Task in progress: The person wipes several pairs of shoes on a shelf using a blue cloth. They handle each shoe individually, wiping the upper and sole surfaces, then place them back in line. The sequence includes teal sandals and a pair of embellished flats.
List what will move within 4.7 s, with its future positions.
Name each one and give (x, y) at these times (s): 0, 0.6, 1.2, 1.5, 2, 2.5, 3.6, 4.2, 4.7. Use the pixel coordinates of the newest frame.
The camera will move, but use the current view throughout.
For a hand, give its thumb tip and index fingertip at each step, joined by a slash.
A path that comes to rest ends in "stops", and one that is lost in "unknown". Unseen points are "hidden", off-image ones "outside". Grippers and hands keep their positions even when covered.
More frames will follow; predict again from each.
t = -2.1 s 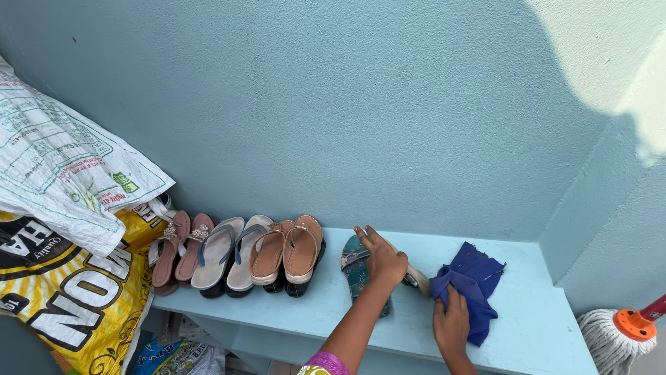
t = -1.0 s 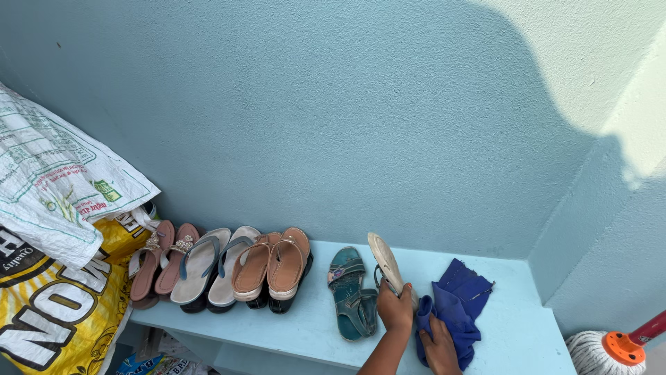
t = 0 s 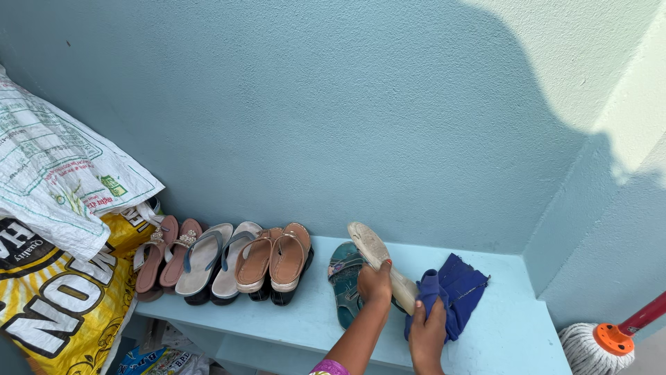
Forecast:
blue cloth: (453, 292) (459, 291) (454, 293) (450, 295) (451, 294) (442, 288) stops
teal sandal with pink flower: (384, 267) (407, 293) (405, 291) (398, 292) (392, 286) (391, 287) (381, 272) (381, 265) (382, 265)
left hand: (389, 261)/(377, 266) (417, 290)/(411, 278) (415, 328)/(393, 289) (405, 325)/(380, 298) (393, 329)/(404, 311) (414, 335)/(411, 328) (391, 323)/(389, 308) (373, 328)/(377, 320) (378, 322)/(362, 271)
right hand: (420, 302)/(428, 295) (436, 314)/(445, 288) (433, 327)/(437, 299) (432, 328)/(437, 301) (435, 323)/(440, 299) (395, 291)/(394, 283) (392, 294)/(390, 284) (376, 297)/(380, 283) (375, 294)/(380, 273)

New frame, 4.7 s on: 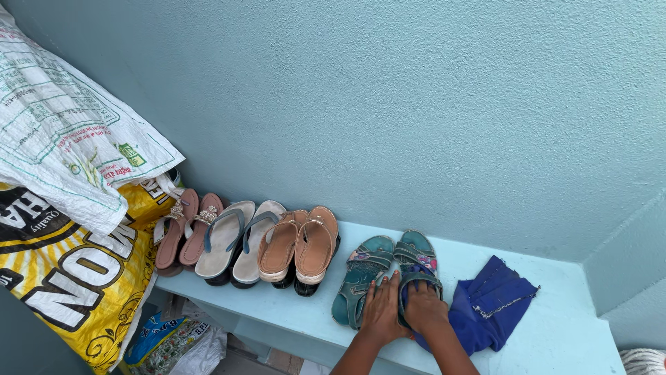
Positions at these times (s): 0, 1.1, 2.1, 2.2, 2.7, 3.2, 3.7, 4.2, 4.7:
blue cloth: (487, 307) (503, 303) (487, 294) (488, 293) (488, 294) (486, 295) (490, 294) (490, 297) (486, 306)
teal sandal with pink flower: (417, 273) (443, 304) (427, 299) (427, 297) (431, 302) (433, 303) (430, 300) stops
left hand: (410, 338)/(394, 277) (409, 336)/(420, 279) (416, 359)/(415, 293) (418, 359)/(414, 292) (418, 360)/(417, 297) (415, 358)/(416, 298) (415, 354)/(415, 297) (414, 357)/(416, 301) (417, 364)/(406, 293)
right hand: (407, 306)/(413, 280) (480, 272)/(483, 262) (425, 283)/(430, 260) (426, 284)/(428, 260) (422, 280)/(426, 252) (416, 284)/(409, 260) (422, 271)/(432, 251) (434, 288)/(443, 266) (464, 330)/(470, 304)

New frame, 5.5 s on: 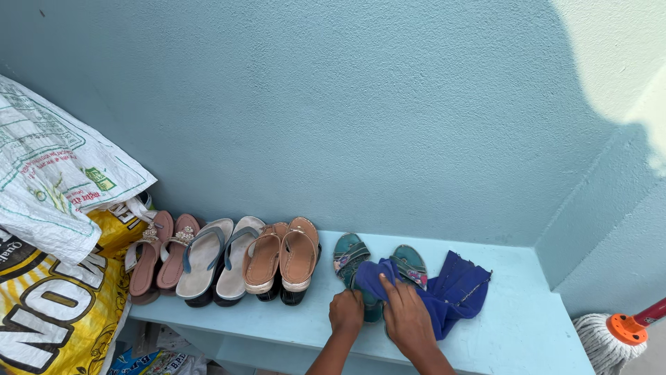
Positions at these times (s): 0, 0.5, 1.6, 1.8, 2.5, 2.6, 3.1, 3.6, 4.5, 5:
left hand: (356, 292)/(354, 303) (349, 284)/(349, 295) (356, 282)/(347, 280) (359, 288)/(347, 281) (360, 285)/(342, 279) (358, 283)/(343, 281) (360, 282)/(347, 285) (356, 281)/(346, 289) (346, 279)/(346, 286) (338, 288)/(334, 294)
right hand: (388, 303)/(386, 274) (361, 327)/(362, 303) (393, 301)/(385, 288) (375, 289)/(367, 275) (357, 281)/(350, 261) (355, 280)/(352, 255) (361, 284)/(349, 267) (362, 286)/(358, 282) (394, 265)/(392, 253) (355, 291)/(370, 293)

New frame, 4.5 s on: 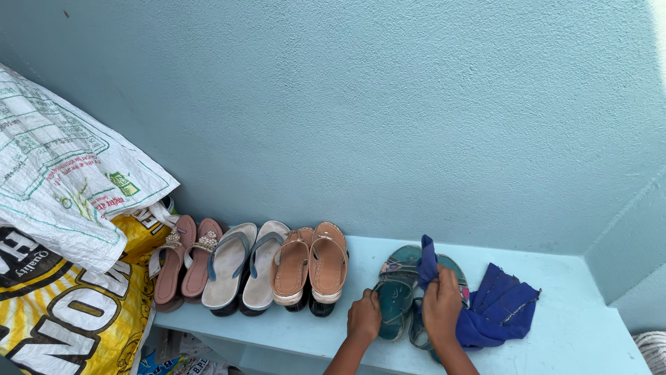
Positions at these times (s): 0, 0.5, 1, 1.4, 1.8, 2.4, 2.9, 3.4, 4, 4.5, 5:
blue cloth: (491, 307) (489, 318) (488, 310) (479, 316) (481, 315) (481, 311) (497, 307) (496, 308) (489, 304) (498, 299) (495, 309)
teal sandal with pink flower: (451, 283) (451, 283) (451, 283) (451, 283) (451, 283) (451, 283) (451, 283) (443, 301) (432, 293) (441, 294) (433, 307)
teal sandal with pink flower: (396, 291) (390, 299) (387, 306) (382, 311) (383, 309) (384, 305) (391, 305) (380, 309) (380, 309) (380, 309) (373, 309)
left hand: (374, 294)/(373, 300) (367, 304)/(362, 310) (377, 328)/(377, 304) (389, 347)/(381, 310) (388, 344)/(379, 311) (387, 343)/(378, 308) (390, 343)/(379, 309) (447, 353)/(439, 314) (434, 332)/(432, 312) (438, 339)/(435, 308) (411, 304)/(397, 269)
right hand: (431, 282)/(429, 268) (386, 308)/(401, 310) (399, 281)/(393, 264) (381, 292)/(380, 270) (399, 294)/(401, 281) (396, 293)/(395, 265) (443, 272)/(447, 259) (452, 291)/(439, 271) (442, 281)/(433, 256) (462, 294)/(472, 269) (486, 309)/(477, 289)

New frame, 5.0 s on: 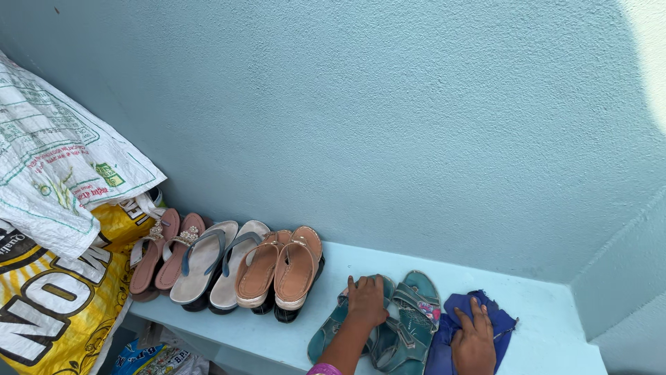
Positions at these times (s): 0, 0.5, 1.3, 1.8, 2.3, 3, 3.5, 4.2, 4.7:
blue cloth: (473, 331) (471, 324) (474, 327) (466, 335) (465, 338) (485, 352) (472, 361) (456, 355) (462, 345)
teal sandal with pink flower: (408, 322) (411, 319) (416, 320) (425, 275) (411, 308) (407, 322) (395, 299) (373, 306) (372, 314)
teal sandal with pink flower: (346, 318) (346, 303) (357, 299) (388, 253) (378, 270) (380, 284) (380, 255) (378, 254) (377, 263)
left hand: (385, 316)/(376, 279) (389, 299)/(406, 270) (404, 307)/(409, 276) (399, 269)/(396, 240) (389, 294)/(391, 269) (384, 256)/(366, 258) (394, 253)/(385, 237) (375, 261)/(379, 232) (362, 258)/(359, 225)
right hand: (464, 329)/(457, 308) (460, 327)/(454, 306) (462, 327)/(456, 310) (461, 331)/(456, 313) (481, 303)/(467, 285) (408, 308)/(416, 284) (388, 308)/(409, 281) (384, 322)/(380, 285) (415, 300)/(416, 267)

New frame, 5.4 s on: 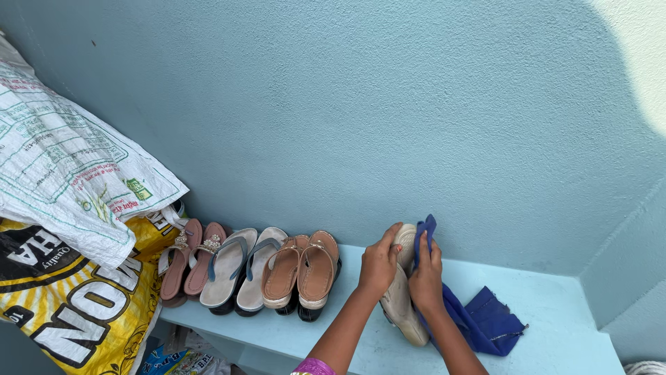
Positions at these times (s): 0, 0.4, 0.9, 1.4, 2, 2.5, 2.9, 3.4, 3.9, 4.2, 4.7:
blue cloth: (473, 315) (479, 310) (482, 316) (487, 327) (486, 330) (485, 314) (478, 314) (485, 312) (475, 309) (481, 312) (476, 318)
teal sandal with pink flower: (406, 250) (412, 246) (410, 247) (414, 243) (410, 247) (410, 248) (403, 244) (398, 240) (397, 238) (398, 245) (403, 240)
left hand: (400, 244)/(400, 221) (402, 241)/(405, 216) (402, 242)/(402, 218) (407, 244)/(406, 221) (401, 245)/(401, 222) (401, 246)/(400, 222) (399, 244)/(395, 220) (393, 242)/(385, 217) (398, 242)/(389, 218) (392, 241)/(381, 217) (399, 236)/(388, 213)
right hand: (421, 264)/(424, 233) (430, 262)/(434, 231) (443, 292)/(441, 266) (433, 305)/(425, 275) (428, 328)/(426, 293) (437, 275)/(431, 243) (421, 269)/(422, 244) (420, 284)/(412, 263) (411, 261)/(412, 236) (425, 290)/(418, 267) (434, 345)/(425, 322)

